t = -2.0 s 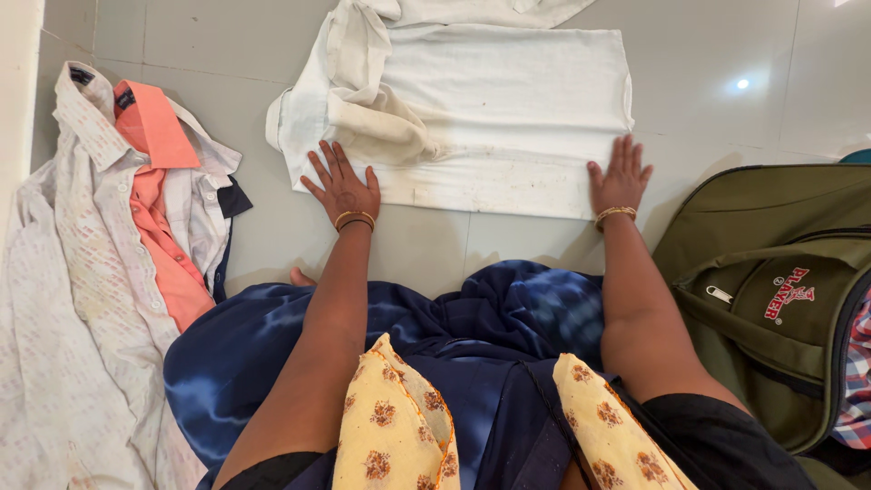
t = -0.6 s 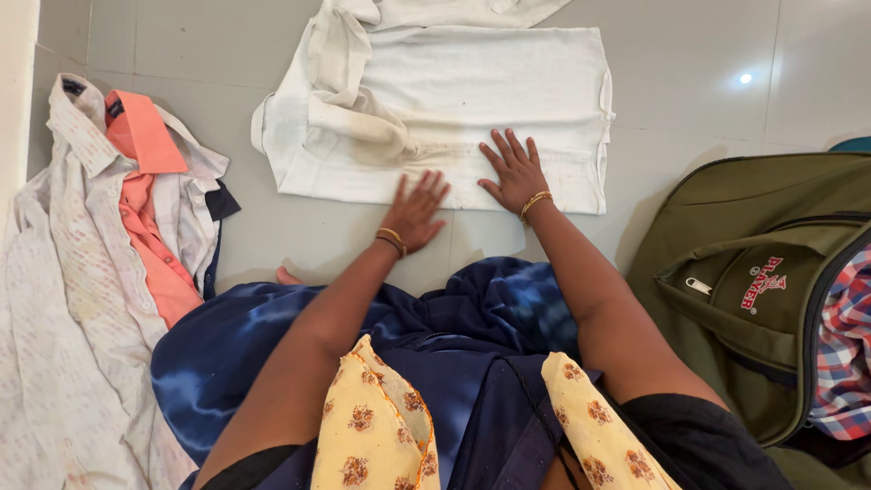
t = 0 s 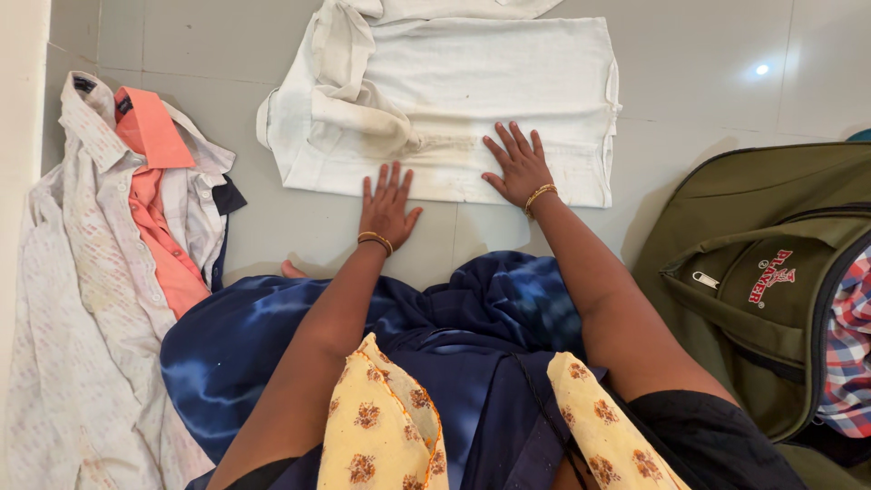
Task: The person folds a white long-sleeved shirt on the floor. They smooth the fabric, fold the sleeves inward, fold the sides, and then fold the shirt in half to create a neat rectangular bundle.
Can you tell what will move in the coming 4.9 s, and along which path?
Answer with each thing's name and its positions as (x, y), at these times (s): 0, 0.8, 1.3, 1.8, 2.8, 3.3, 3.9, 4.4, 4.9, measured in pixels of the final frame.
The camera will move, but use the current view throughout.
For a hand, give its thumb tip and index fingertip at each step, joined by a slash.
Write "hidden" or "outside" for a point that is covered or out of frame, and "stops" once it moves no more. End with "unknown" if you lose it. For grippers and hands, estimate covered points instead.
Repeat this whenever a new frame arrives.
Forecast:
white long-sleeved shirt: (449, 109) (449, 109) (439, 144) (437, 156) (451, 134) (442, 131) (446, 120) (441, 123) (437, 121)
left hand: (420, 208)/(409, 169) (365, 197)/(347, 185) (364, 233)/(339, 220) (385, 249)/(366, 232) (379, 199)/(362, 187) (378, 189)/(362, 180) (371, 186)/(353, 174) (357, 194)/(342, 173) (353, 194)/(336, 174)
right hand: (482, 174)/(486, 137) (516, 189)/(522, 179) (521, 238)/(522, 213) (516, 240)/(517, 220) (364, 71)/(370, 58) (398, 39)/(402, 22) (574, 138)/(581, 121) (607, 140)/(610, 121) (574, 124)/(583, 111)

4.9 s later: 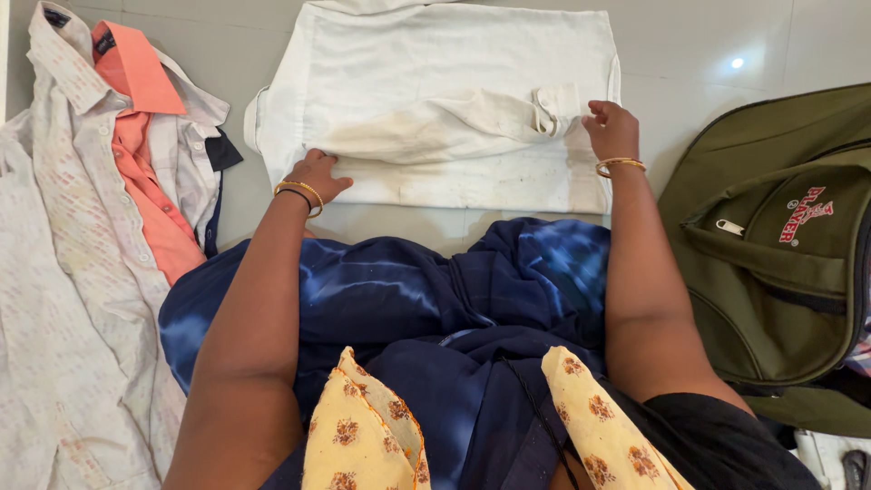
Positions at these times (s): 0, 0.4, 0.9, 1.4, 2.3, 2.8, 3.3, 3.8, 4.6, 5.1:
white long-sleeved shirt: (441, 109) (439, 115) (441, 114) (437, 118) (442, 117) (442, 118) (444, 115) (444, 110) (450, 117) (457, 121)
left hand: (350, 183)/(333, 161) (348, 185)/(331, 162) (348, 186)/(332, 165) (346, 185)/(332, 162) (326, 160)/(321, 141) (331, 156)/(324, 126) (364, 148)/(358, 138) (348, 133)/(345, 137) (351, 182)/(354, 180) (324, 181)/(325, 170)
right hand: (583, 118)/(593, 105) (527, 124)/(545, 89) (551, 115)/(553, 103) (673, 49)/(682, 57) (613, 123)/(609, 108) (606, 75)/(626, 46) (635, 52)/(638, 43) (639, 64)/(646, 56) (617, 165)/(609, 162) (595, 170)/(603, 180)

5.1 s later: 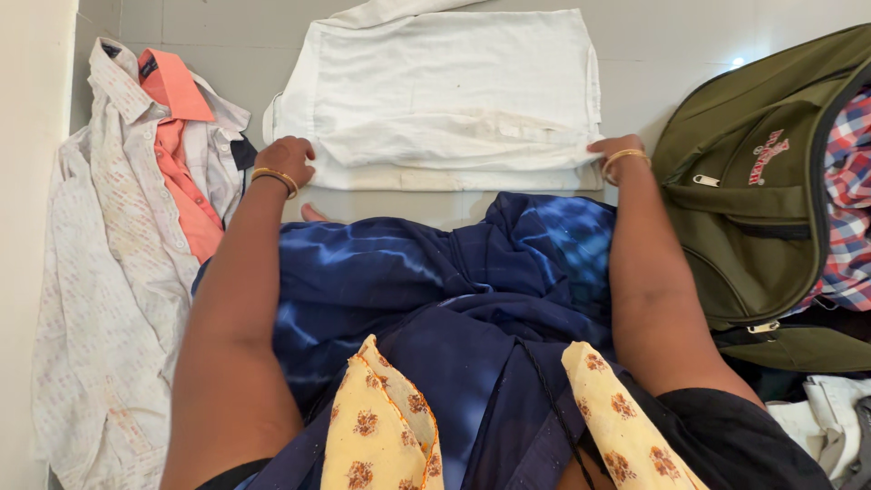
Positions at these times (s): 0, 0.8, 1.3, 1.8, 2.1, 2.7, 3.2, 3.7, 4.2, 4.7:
white long-sleeved shirt: (438, 102) (440, 100) (440, 100) (421, 95) (434, 96) (435, 98) (430, 98) (436, 99) stops
left hand: (311, 170)/(311, 160) (394, 199)/(390, 188) (373, 164)/(373, 121) (337, 134)/(331, 123) (330, 141)/(330, 140) (353, 139)/(351, 144) (336, 162)/(338, 164) (343, 171)/(336, 154) (330, 165)/(334, 169) (326, 178)/(334, 179)
right hand: (584, 143)/(592, 152) (584, 36)/(584, 7) unknown

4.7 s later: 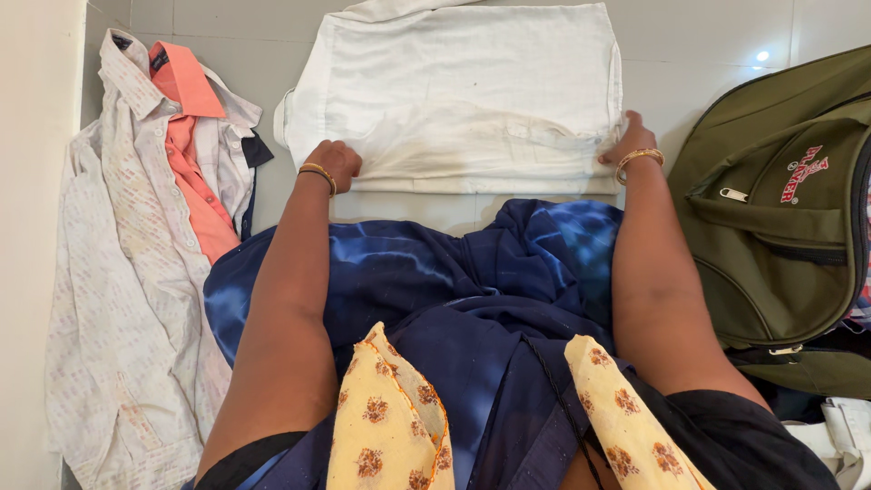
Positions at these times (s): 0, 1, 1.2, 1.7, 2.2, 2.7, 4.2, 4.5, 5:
left hand: (343, 177)/(350, 178) (444, 149)/(422, 115) (420, 141)/(390, 111) (353, 137)/(315, 121) (451, 133)/(441, 95) (420, 139)/(402, 106) (372, 130)/(354, 104) (358, 148)/(347, 125) (422, 153)/(420, 114)
right hand: (601, 161)/(631, 115) (546, 167)/(535, 130) (545, 167)/(534, 129) (546, 166)/(533, 130) (547, 167)/(534, 130) (537, 155)/(530, 127) (547, 134)/(553, 103) (551, 151)/(563, 110) (563, 85)/(572, 69)

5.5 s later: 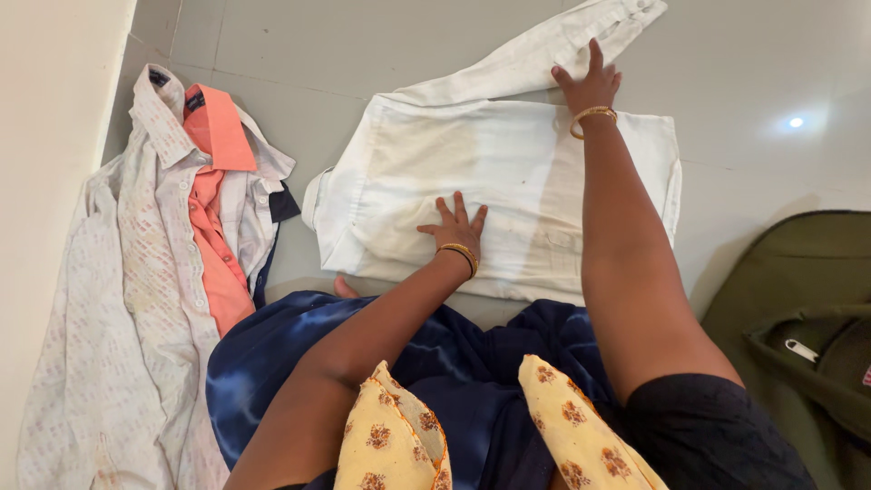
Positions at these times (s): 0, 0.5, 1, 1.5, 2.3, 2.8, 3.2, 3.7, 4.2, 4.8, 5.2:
white long-sleeved shirt: (497, 197) (495, 195) (492, 200) (484, 205) (501, 232) (499, 249) (497, 244) (490, 239) (491, 229) (488, 220) (491, 220)
left hand: (458, 254)/(483, 203) (483, 204)/(474, 176) (407, 137)/(404, 120) (409, 132)/(404, 107) (376, 205)/(370, 180) (373, 264)/(368, 233) (376, 268)/(373, 240) (428, 255)/(396, 233) (380, 224)/(374, 227) (381, 164)/(369, 143) (383, 158)/(383, 142)
right hand: (553, 72)/(596, 43) (553, 47)/(582, 16) (463, 182)/(449, 165) (651, 140)/(638, 126) (656, 200)/(647, 197) (655, 231)/(645, 229) (645, 252)/(628, 248) (585, 249)/(574, 230) (575, 257)/(569, 225) (585, 212)/(590, 181) (586, 204)/(593, 174)

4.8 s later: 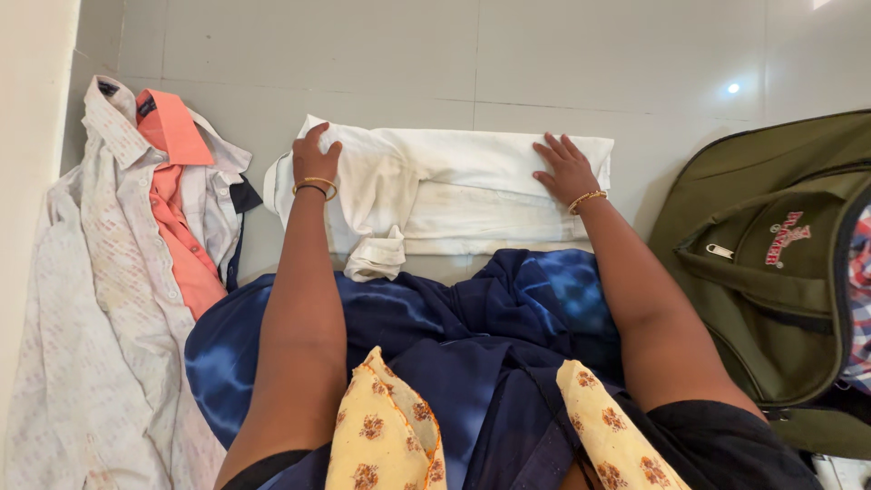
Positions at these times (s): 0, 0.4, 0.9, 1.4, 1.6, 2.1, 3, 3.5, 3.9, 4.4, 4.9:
left hand: (338, 145)/(324, 126) (339, 140)/(338, 125) (324, 154)/(318, 124) (320, 133)/(288, 107) (404, 135)/(396, 97) (429, 165)/(419, 129) (429, 166)/(419, 128) (427, 166)/(419, 128) (428, 166)/(420, 128) (425, 163)/(410, 128) (395, 150)/(369, 119)
right hand: (535, 174)/(536, 145) (534, 165)/(537, 137) (536, 165)/(540, 136) (536, 164)/(541, 136) (536, 164)/(540, 135) (524, 156)/(532, 122) (477, 171)/(484, 130) (561, 168)/(578, 130) (516, 169)/(529, 129) (502, 189)/(507, 150) (505, 191)/(509, 152)

